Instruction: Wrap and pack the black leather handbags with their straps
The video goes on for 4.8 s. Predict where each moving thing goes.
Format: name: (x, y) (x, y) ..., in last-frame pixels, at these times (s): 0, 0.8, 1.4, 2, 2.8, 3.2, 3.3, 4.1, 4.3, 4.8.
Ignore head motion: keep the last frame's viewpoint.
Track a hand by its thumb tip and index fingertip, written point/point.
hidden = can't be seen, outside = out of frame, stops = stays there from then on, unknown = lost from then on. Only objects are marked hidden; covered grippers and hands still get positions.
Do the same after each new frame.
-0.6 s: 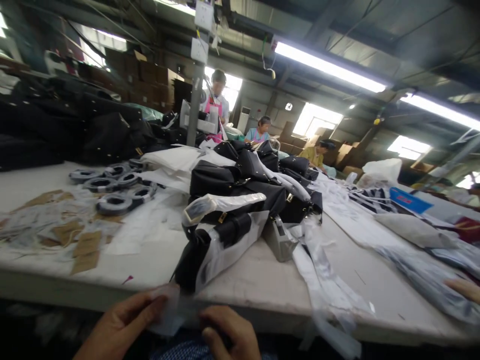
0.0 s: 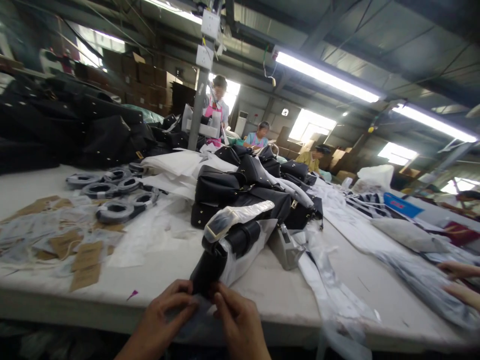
black leather handbag with wrapped handle: (229, 248) (232, 249) (231, 248) (233, 244) (233, 244) (235, 243) (236, 241) stops
translucent plastic strap sleeve: (199, 320) outside outside outside (174, 325) (166, 319) (166, 317) (173, 306) (180, 298) (192, 275)
left hand: (197, 302)/(196, 310) outside outside outside/(150, 358) (203, 266)/(207, 267) (207, 255)/(207, 252) (207, 254)/(206, 249) (197, 261)/(198, 261) (198, 262)/(197, 262) (194, 278)/(204, 261)
right hand: (215, 295)/(205, 289) (184, 299)/(192, 329) (178, 296)/(178, 319) (178, 298)/(182, 324) (195, 304)/(188, 300) (197, 273)/(190, 288) (197, 270)/(191, 289) (204, 259)/(200, 287) (204, 257)/(199, 280) (202, 255)/(203, 282)

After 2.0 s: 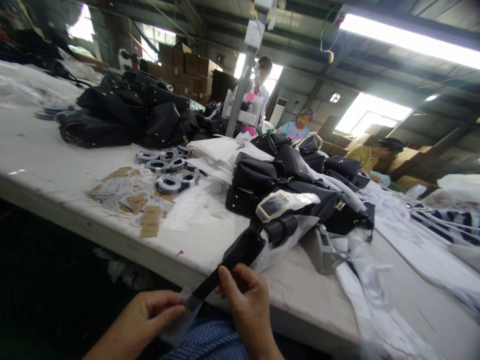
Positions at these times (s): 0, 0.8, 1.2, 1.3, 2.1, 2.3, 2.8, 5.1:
translucent plastic strap sleeve: (179, 320) (217, 288) (211, 281) (211, 279) (215, 272) (221, 267) (233, 250) hidden
left hand: (188, 308)/(193, 306) (243, 245)/(244, 247) (248, 236)/(246, 233) (249, 235)/(245, 231) (237, 239)/(236, 240) (237, 241)/(235, 240) (235, 253)/(245, 241) unknown
right hand: (220, 267)/(221, 289) (235, 276)/(226, 271) (238, 249)/(229, 261) (238, 247)/(230, 262) (244, 239)/(238, 263) (245, 237)/(237, 256) (244, 235)/(240, 260) (340, 240)/(337, 243)

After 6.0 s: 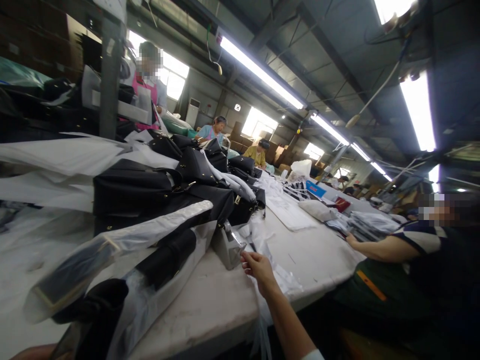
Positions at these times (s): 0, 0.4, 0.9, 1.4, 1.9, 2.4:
black leather handbag with wrapped handle: hidden (144, 283) (135, 275) (128, 282) (134, 277) (139, 276)
piece of clear tape: (240, 244) (173, 311) (57, 345) (56, 359) outside outside
right hand: (241, 250)/(241, 258) (179, 302)/(177, 315) (52, 339)/outside (48, 355)/outside outside outside

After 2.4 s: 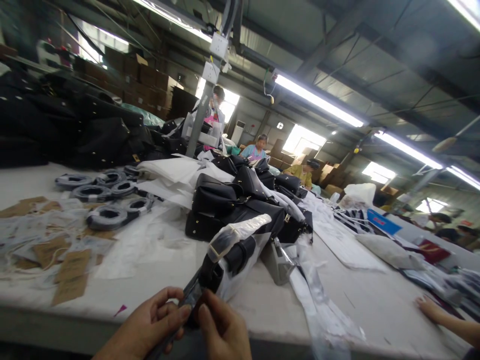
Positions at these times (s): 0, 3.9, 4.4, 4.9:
black leather handbag with wrapped handle: (231, 258) hidden hidden (213, 279)
translucent plastic strap sleeve: hidden (305, 278) (311, 275) (286, 319)
right hand: (196, 304)/(192, 297) (296, 272)/(298, 272) (311, 278)/(305, 263) unknown

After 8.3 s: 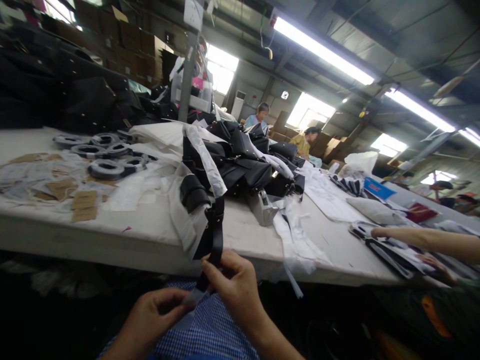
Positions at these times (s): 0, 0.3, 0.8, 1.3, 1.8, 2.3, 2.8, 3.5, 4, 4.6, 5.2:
black leather handbag with wrapped handle: (199, 200) (199, 200) (199, 200) (197, 200) (199, 200) (202, 195) (203, 197) (197, 193) (188, 192) (181, 190) (178, 192)
translucent plastic strap sleeve: (187, 310) (189, 308) (192, 306) (192, 309) (200, 293) (217, 269) (213, 270) (198, 269) (173, 270) (163, 263) (158, 271)
left hand: (195, 303)/(195, 304) (196, 304)/(195, 305) (198, 299)/(196, 305) (197, 301)/(196, 305) (210, 273)/(212, 274) (212, 248)/(210, 247) (209, 236)/(204, 235) (203, 234)/(193, 231) (186, 232)/(180, 231) (178, 257)/(179, 245) (170, 239)/(168, 239)
right hand: (203, 264)/(200, 266) (203, 265)/(201, 265) (207, 265)/(204, 264) (204, 269)/(201, 266) (221, 271)/(216, 252) (217, 246)/(213, 248) (216, 230)/(210, 236) (206, 228)/(203, 240) (189, 228)/(187, 246) (183, 228)/(178, 247) (174, 229)/(170, 247)

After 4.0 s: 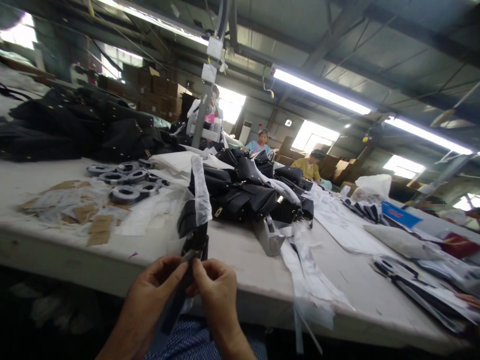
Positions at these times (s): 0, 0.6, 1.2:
translucent plastic strap sleeve: (173, 305) (164, 296) (157, 306)
left hand: (188, 263)/(183, 261) (179, 290)/(181, 276) (173, 269)/(170, 268)
right hand: (192, 258)/(188, 278) (186, 258)/(180, 278) (178, 258)/(172, 279)

